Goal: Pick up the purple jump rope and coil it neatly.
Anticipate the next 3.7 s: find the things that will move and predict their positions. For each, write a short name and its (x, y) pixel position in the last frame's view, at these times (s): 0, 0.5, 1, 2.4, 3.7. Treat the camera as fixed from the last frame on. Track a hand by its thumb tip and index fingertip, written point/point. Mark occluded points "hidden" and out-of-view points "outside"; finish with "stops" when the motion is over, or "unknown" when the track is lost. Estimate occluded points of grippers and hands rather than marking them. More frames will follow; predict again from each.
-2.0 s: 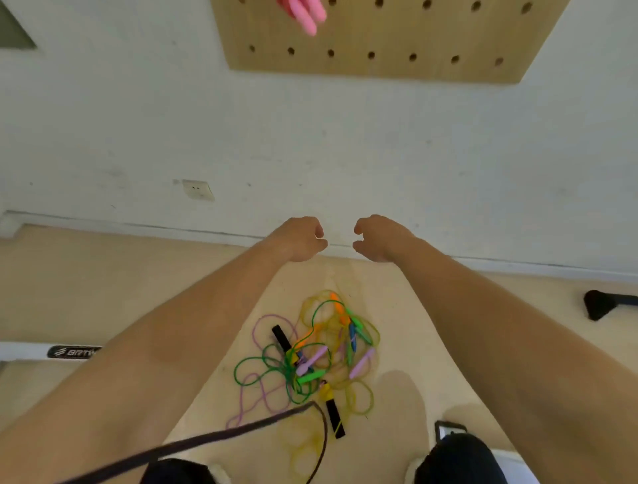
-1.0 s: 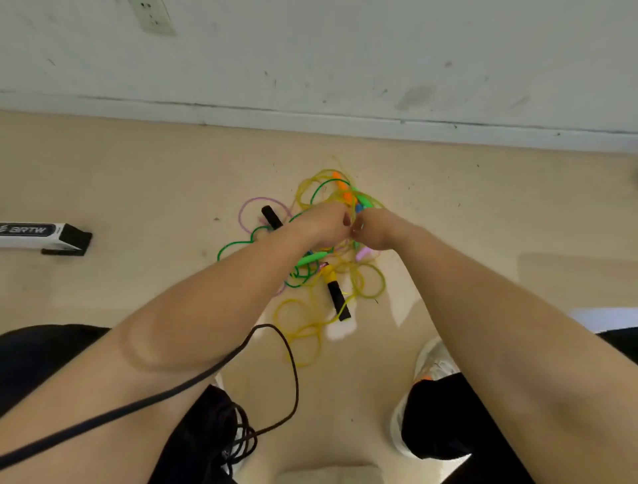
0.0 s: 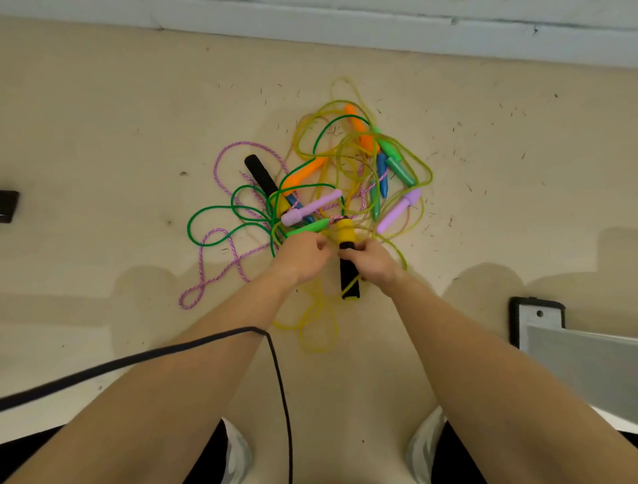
purple jump rope with black and yellow handles: (344, 250) (358, 225) (371, 218) (249, 141) (335, 178)
left hand: (329, 249)/(326, 256) (344, 286)/(336, 269) (351, 173)/(361, 208) (311, 58)/(297, 139) (373, 147)/(370, 208)
right hand: (340, 253)/(347, 259) (358, 219)/(358, 220) (354, 231)/(368, 215) unknown

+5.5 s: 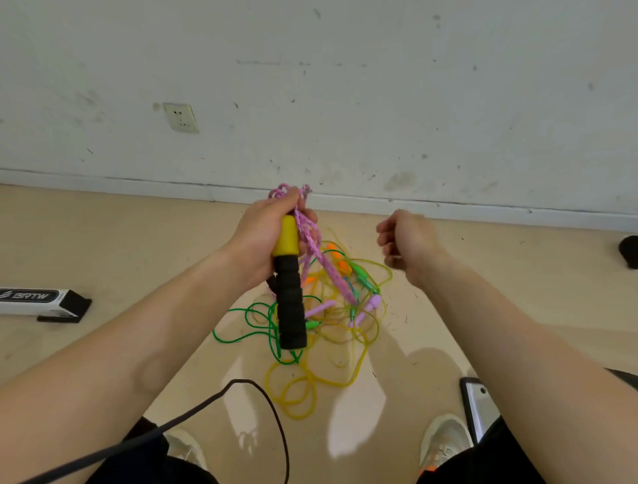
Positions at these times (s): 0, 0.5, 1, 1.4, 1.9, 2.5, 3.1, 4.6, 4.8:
purple jump rope with black and yellow handles: (294, 250) (305, 232) (315, 215) (294, 251) (330, 274) (307, 230) (293, 216) (308, 280) (307, 281)

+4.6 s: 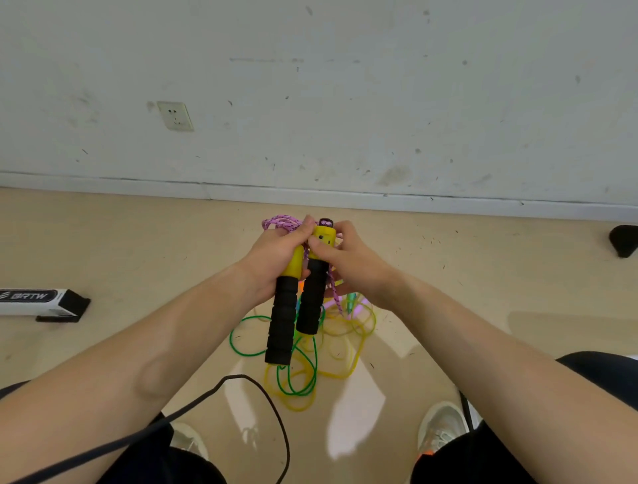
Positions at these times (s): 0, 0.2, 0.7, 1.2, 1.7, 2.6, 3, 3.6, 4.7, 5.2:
purple jump rope with black and yellow handles: (304, 269) (303, 271) (317, 283) (314, 285) (300, 292) (313, 286) (341, 281) (331, 304) (309, 287) (307, 273)
left hand: (315, 218)/(321, 240) (312, 216)/(317, 245) (301, 240)/(292, 263) (301, 245)/(307, 245) (317, 248)/(318, 240) (321, 283)/(331, 265) (339, 269)/(347, 261) (344, 256)/(355, 288) (305, 235)/(322, 242) (306, 236)/(312, 229)
right hand: (307, 238)/(318, 236) (312, 241)/(315, 246) (346, 231)/(348, 246) (326, 249)/(326, 262) (301, 261)/(294, 261) (338, 236)/(342, 248) (327, 245)/(328, 257) (343, 252)/(355, 240) (322, 257)/(328, 272) (320, 266)/(314, 280)

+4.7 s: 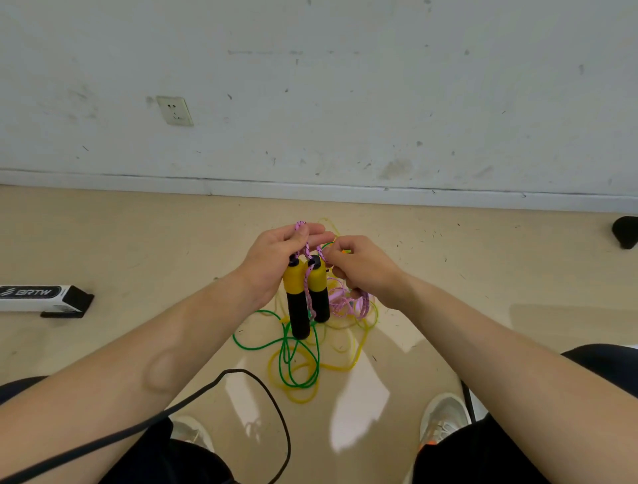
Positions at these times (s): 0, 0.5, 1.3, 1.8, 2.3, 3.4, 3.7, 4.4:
purple jump rope with black and yellow handles: (311, 279) (309, 266) (322, 255) (304, 257) (297, 280) (305, 245) (308, 258) (301, 237)
left hand: (307, 227)/(323, 234) (307, 228)/(314, 221) (299, 233)/(290, 221) (281, 216)/(297, 206) (285, 236)/(300, 225) (285, 229)/(266, 220) (284, 235)/(264, 233) (281, 223)/(256, 216)
right hand: (324, 249)/(330, 264) (321, 258)/(316, 272) (286, 301)/(285, 261) (321, 283)/(323, 298) (338, 260)/(338, 272) (301, 281)/(294, 294) (301, 285)/(302, 292) (303, 286)/(292, 307)

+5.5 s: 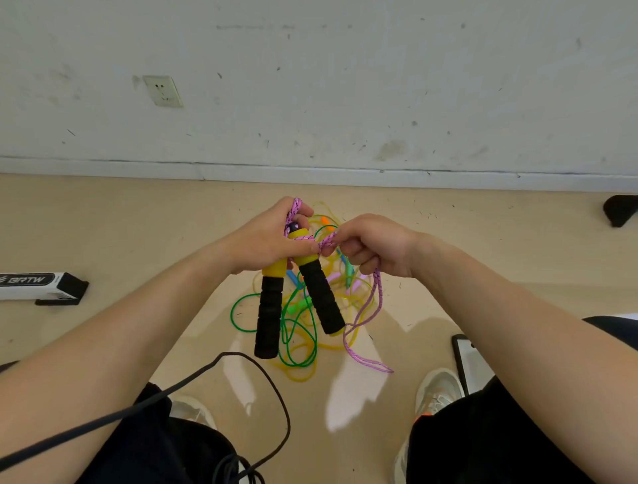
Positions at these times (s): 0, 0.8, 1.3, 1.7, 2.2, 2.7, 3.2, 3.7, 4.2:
purple jump rope with black and yellow handles: (301, 271) (298, 251) (309, 240) (315, 230) (316, 227) (307, 212) (316, 271) (313, 234) (317, 232)
left hand: (321, 245)/(313, 214) (296, 208)/(272, 189) (288, 205)/(281, 219) (304, 214)/(307, 225) (302, 212)/(305, 220) (290, 201)/(288, 205) (319, 263)/(311, 221) (313, 222)/(274, 200) (312, 219)/(276, 218)
right hand: (334, 242)/(327, 255) (322, 239)/(313, 256) (292, 265)/(295, 272) (302, 260)/(306, 270) (307, 260)/(316, 272) (311, 258)/(311, 282) (341, 248)/(335, 260) (325, 246)/(314, 265) (314, 241)/(310, 265)

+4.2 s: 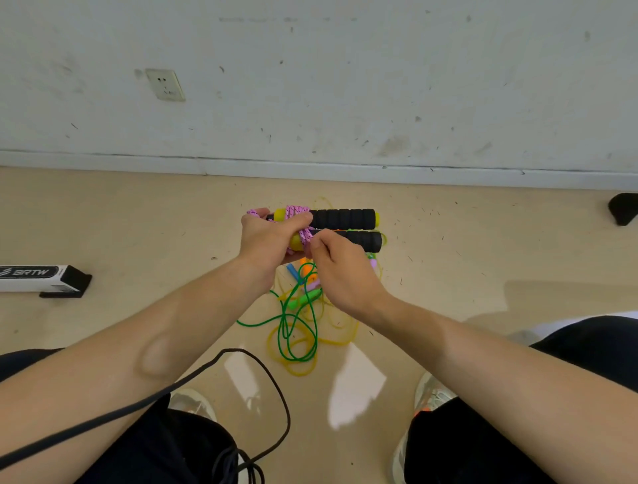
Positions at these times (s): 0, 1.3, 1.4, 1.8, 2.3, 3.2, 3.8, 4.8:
purple jump rope with black and yellow handles: (317, 227) (312, 235) (314, 230) (318, 231) (316, 217) (321, 240) (312, 259) (298, 210)
left hand: (313, 213)/(277, 212) (319, 226)/(289, 181) (322, 222)/(285, 183) (321, 218)/(278, 210) (310, 200)/(283, 206) (314, 215)/(312, 202) (317, 243)/(308, 196) (297, 190)/(253, 156)
right hand: (314, 235)/(310, 258) (334, 236)/(325, 242) (336, 236)/(323, 243) (321, 231)/(321, 249) (315, 227)/(318, 245) (353, 252)/(346, 264) (331, 246)/(341, 269) (363, 238)/(375, 245)

